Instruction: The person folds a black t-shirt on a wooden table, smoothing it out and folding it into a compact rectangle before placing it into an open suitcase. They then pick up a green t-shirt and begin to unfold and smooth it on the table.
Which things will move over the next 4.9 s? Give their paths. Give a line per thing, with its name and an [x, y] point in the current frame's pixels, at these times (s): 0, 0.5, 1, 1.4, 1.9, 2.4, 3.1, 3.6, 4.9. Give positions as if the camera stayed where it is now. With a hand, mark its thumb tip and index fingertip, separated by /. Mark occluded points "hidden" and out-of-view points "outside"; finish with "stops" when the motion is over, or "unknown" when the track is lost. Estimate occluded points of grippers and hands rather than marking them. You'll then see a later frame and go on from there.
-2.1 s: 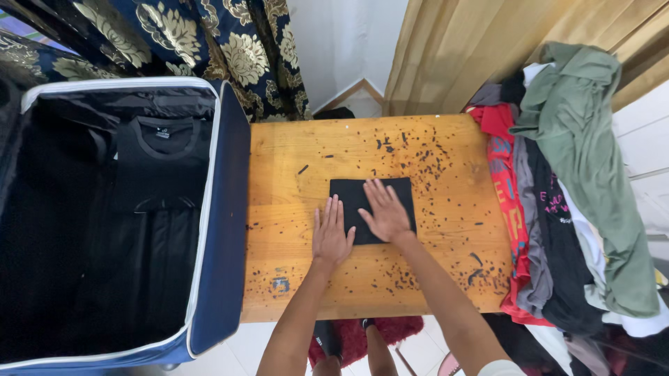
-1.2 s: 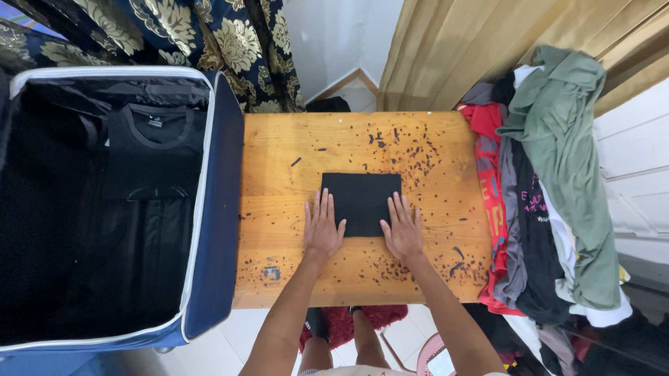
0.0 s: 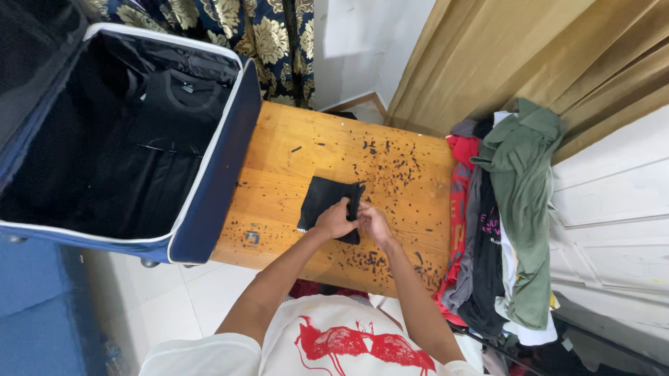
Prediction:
black t-shirt with white neck print: [332, 207] [328, 207] [322, 201] [322, 194] [328, 199] [339, 190] [336, 182] stops
left hand: [361, 223]/[348, 209] [348, 223]/[341, 206] [316, 195]/[318, 187] [307, 192]/[319, 181] [297, 193]/[304, 180] [310, 191]/[304, 185] [321, 200]/[318, 179] [322, 207]/[321, 185] [312, 207]/[297, 188]
right hand: [365, 208]/[357, 201] [362, 211]/[352, 202] [346, 214]/[341, 210] [342, 204]/[331, 203] [359, 202]/[359, 192] [365, 195]/[375, 192] [330, 214]/[335, 196] [345, 210]/[353, 184] [362, 211]/[374, 196]

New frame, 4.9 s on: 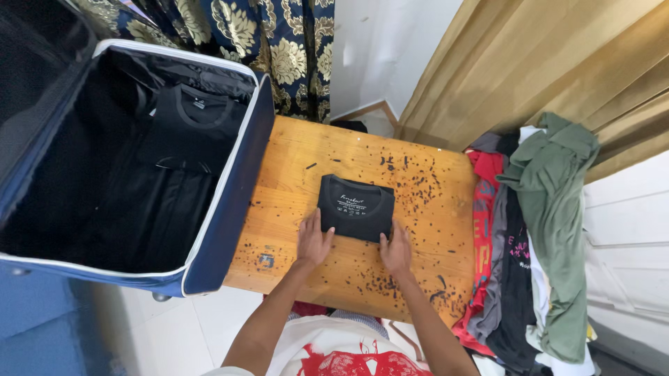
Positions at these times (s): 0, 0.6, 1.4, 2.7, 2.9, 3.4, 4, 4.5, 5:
black t-shirt with white neck print: [355, 209] [360, 246] [347, 252] [199, 221] [184, 214] [169, 180] [175, 144] [192, 121] [183, 115]
left hand: [333, 230]/[317, 210] [334, 240]/[327, 240] [307, 249]/[302, 236] [148, 233]/[150, 196] [135, 226]/[137, 188] [121, 190]/[123, 153] [147, 146]/[150, 122] [166, 123]/[166, 98] [163, 130]/[159, 122]
right hand: [383, 235]/[396, 221] [386, 252]/[386, 241] [387, 258]/[385, 239] [265, 221]/[266, 199] [251, 219]/[254, 198] [232, 194]/[234, 175] [213, 160]/[216, 136] [230, 141]/[230, 117] [221, 151]/[223, 135]

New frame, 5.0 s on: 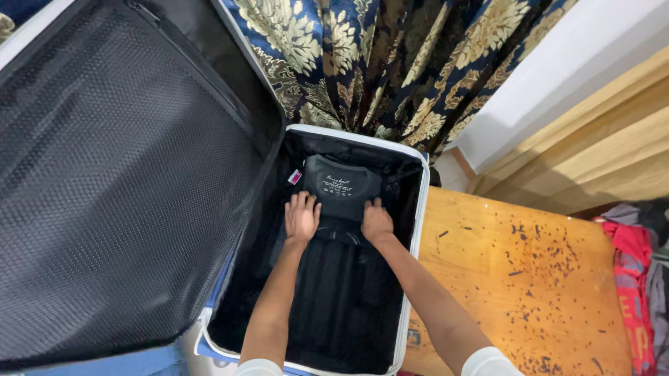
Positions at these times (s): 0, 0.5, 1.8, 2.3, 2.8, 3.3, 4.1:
left hand: [319, 204]/[314, 196] [325, 208]/[318, 196] [534, 368]/[526, 359] outside outside outside/[548, 371] outside
right hand: [368, 224]/[368, 206] [369, 237]/[371, 221] outside outside outside outside outside

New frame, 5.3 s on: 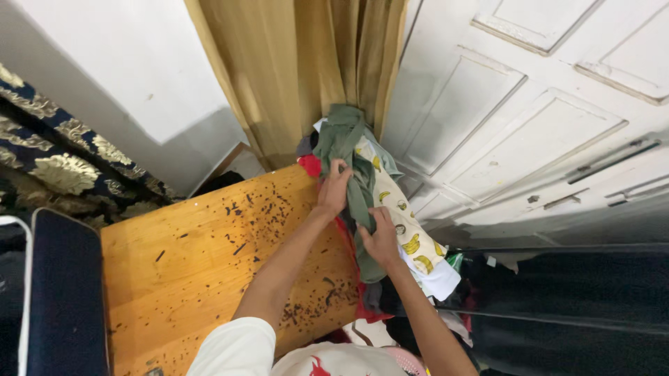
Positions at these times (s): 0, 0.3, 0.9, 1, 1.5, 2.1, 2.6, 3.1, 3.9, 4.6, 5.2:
olive green t-shirt: [353, 183] [313, 186] [246, 254] [236, 255] [208, 274] [201, 290] [236, 277] [242, 267] [235, 247] [248, 247] [258, 244]
left hand: [346, 184]/[353, 174] [298, 214]/[311, 208] [189, 276]/[181, 255] [189, 284]/[170, 251] [128, 277]/[130, 270] [104, 326]/[83, 288] [117, 294]/[123, 284] [129, 294]/[138, 274] [154, 310]/[148, 294] [205, 295]/[204, 297] [203, 287]/[211, 255]
right hand: [360, 225]/[369, 210] [333, 211]/[342, 197] [220, 234]/[218, 231] [207, 234]/[198, 232] [219, 264]/[219, 236] [248, 267]/[252, 255] [283, 265]/[281, 236] [304, 225]/[307, 218] [268, 283]/[267, 257] [245, 298]/[245, 272] [276, 300]/[283, 270]

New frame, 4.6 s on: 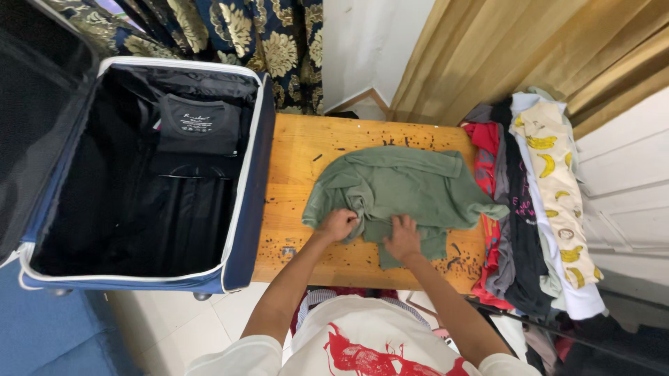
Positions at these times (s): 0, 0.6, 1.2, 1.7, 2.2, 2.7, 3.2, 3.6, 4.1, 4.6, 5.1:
olive green t-shirt: [397, 196] [405, 196] [392, 184] [377, 193] [385, 195] [384, 191] [383, 191] [375, 200] [372, 204] [367, 209] [366, 202]
left hand: [357, 220]/[353, 221] [353, 213]/[367, 188] [369, 221]/[363, 191] [348, 198]/[353, 186] [345, 205]/[350, 184] [359, 222]/[350, 216] [336, 210]/[333, 194] [329, 220]/[317, 208] [317, 238]/[311, 205] [314, 195]/[306, 180] [328, 181]/[317, 151]
right hand: [386, 239]/[393, 217] [412, 254]/[427, 231] [394, 189]/[409, 176] [383, 212]/[384, 196] [407, 250]/[407, 226] [434, 208]/[442, 186] [420, 231]/[424, 211] [445, 239]/[457, 231] [427, 233]/[436, 221] [429, 196]/[435, 198] [412, 178]/[411, 177]

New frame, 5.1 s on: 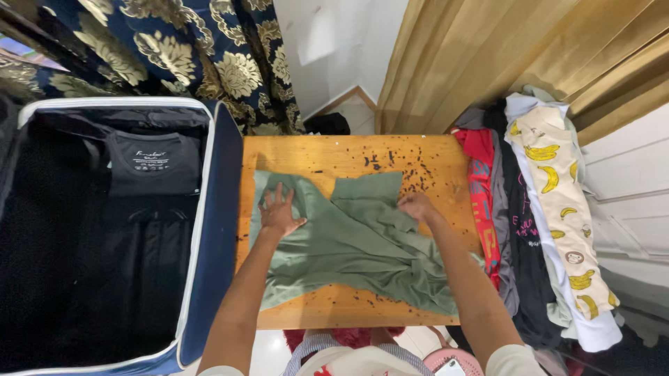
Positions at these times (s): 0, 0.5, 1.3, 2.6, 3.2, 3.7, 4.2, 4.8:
olive green t-shirt: [350, 240] [367, 219] [357, 203] [364, 242] [357, 252] [356, 249] [356, 244] [369, 241]
left hand: [305, 223]/[291, 190] [304, 204]/[285, 176] [303, 187]/[285, 163] [280, 317]/[282, 307] [264, 338]/[264, 323] [272, 330]/[268, 309] [283, 307]/[274, 304] [369, 251]/[364, 244]
right hand: [399, 207]/[398, 205] [450, 157]/[455, 147] [408, 187]/[416, 169] [430, 343]/[435, 323] [437, 354]/[445, 334] [434, 339]/[444, 329] [448, 342]/[455, 331] [484, 279]/[494, 267]

